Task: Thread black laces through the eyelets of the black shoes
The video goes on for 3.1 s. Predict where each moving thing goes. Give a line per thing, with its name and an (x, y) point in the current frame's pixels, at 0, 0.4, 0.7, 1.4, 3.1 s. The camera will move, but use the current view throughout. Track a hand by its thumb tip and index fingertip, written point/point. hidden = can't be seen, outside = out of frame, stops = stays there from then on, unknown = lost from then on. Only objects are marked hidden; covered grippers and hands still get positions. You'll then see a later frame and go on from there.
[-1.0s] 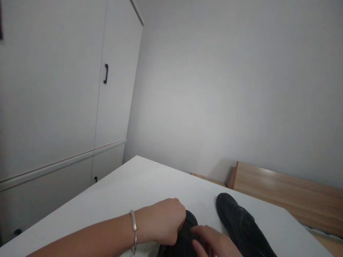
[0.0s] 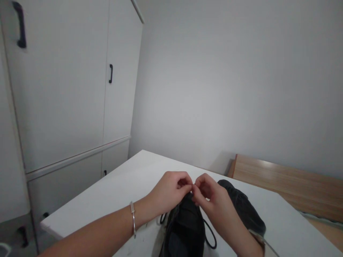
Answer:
black shoelace: (194, 200) (190, 199) (191, 199) (202, 192) (234, 155)
left hand: (189, 188)/(193, 191) (196, 187)/(191, 180) (195, 180)/(191, 177) (192, 181)/(195, 180) (249, 179)/(235, 176)
right hand: (193, 186)/(193, 192) (193, 188)/(193, 184) (197, 189)/(196, 189) (221, 180)/(222, 176) (266, 131)/(289, 130)

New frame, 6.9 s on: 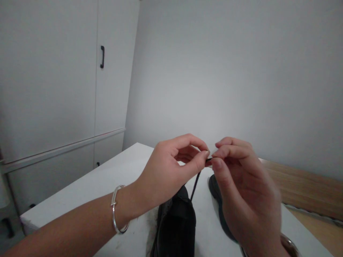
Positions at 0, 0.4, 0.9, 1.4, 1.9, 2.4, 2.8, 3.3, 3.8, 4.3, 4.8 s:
black shoelace: (195, 184) (192, 184) (181, 196) (182, 199) (180, 199) (180, 200) (183, 201) (186, 201) (194, 201) (193, 202) (188, 200)
left hand: (208, 152)/(209, 154) (210, 160)/(214, 161) (148, 148)/(146, 147) (156, 190)/(158, 194) (163, 203)/(168, 206) (165, 201)/(173, 208) (171, 211)/(175, 214) (173, 204)/(177, 209) (188, 163)/(190, 168) (202, 192)/(206, 184) (174, 171)/(172, 175)
right hand: (218, 158)/(216, 157) (208, 162)/(205, 157) (244, 172)/(243, 176) (205, 211)/(203, 213) (194, 208)/(193, 215) (192, 212)/(188, 205) (199, 217)/(184, 213) (196, 209)/(185, 211) (211, 182)/(207, 183) (199, 186)/(199, 187) (226, 189)/(228, 188)

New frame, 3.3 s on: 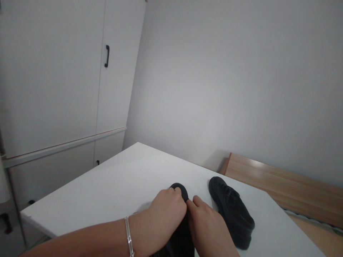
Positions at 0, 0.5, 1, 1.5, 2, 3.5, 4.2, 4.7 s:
black shoelace: (186, 203) (196, 204) (195, 205) (190, 203) (184, 205) (185, 203) (191, 202) (192, 213)
left hand: (173, 206)/(177, 211) (191, 165)/(192, 171) (204, 194)/(209, 187) (176, 173)/(174, 176) (164, 200)/(166, 206) (174, 213)/(180, 217) (204, 209)/(197, 215) (189, 206)/(193, 217)
right hand: (196, 212)/(185, 213) (213, 185)/(209, 185) (202, 189)/(201, 190) (228, 192)/(230, 192) (207, 219)/(204, 219) (196, 219)/(183, 215) (199, 195)/(195, 197) (188, 202)/(181, 208)

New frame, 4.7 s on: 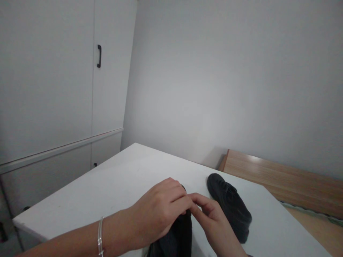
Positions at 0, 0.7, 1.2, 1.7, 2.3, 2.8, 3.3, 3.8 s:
black lace-up shoe: (178, 226) (178, 226) (178, 226) (178, 226) (178, 226) (178, 226) (175, 218) (192, 207)
black shoelace: (188, 211) (182, 209) (187, 197) (180, 206) (185, 211) (181, 210) (177, 209) (193, 185)
left hand: (184, 204)/(189, 215) (162, 200)/(160, 202) (188, 208)/(186, 202) (190, 216)/(188, 220) (174, 210)/(182, 216) (174, 210)/(174, 222) (165, 229)/(178, 193) (184, 191)/(195, 179)
right hand: (184, 200)/(178, 206) (209, 212)/(208, 214) (190, 197)/(187, 202) (189, 203)/(183, 202) (182, 203)/(179, 207) (191, 212)/(186, 212) (212, 198)/(209, 196) (245, 197)/(242, 196)

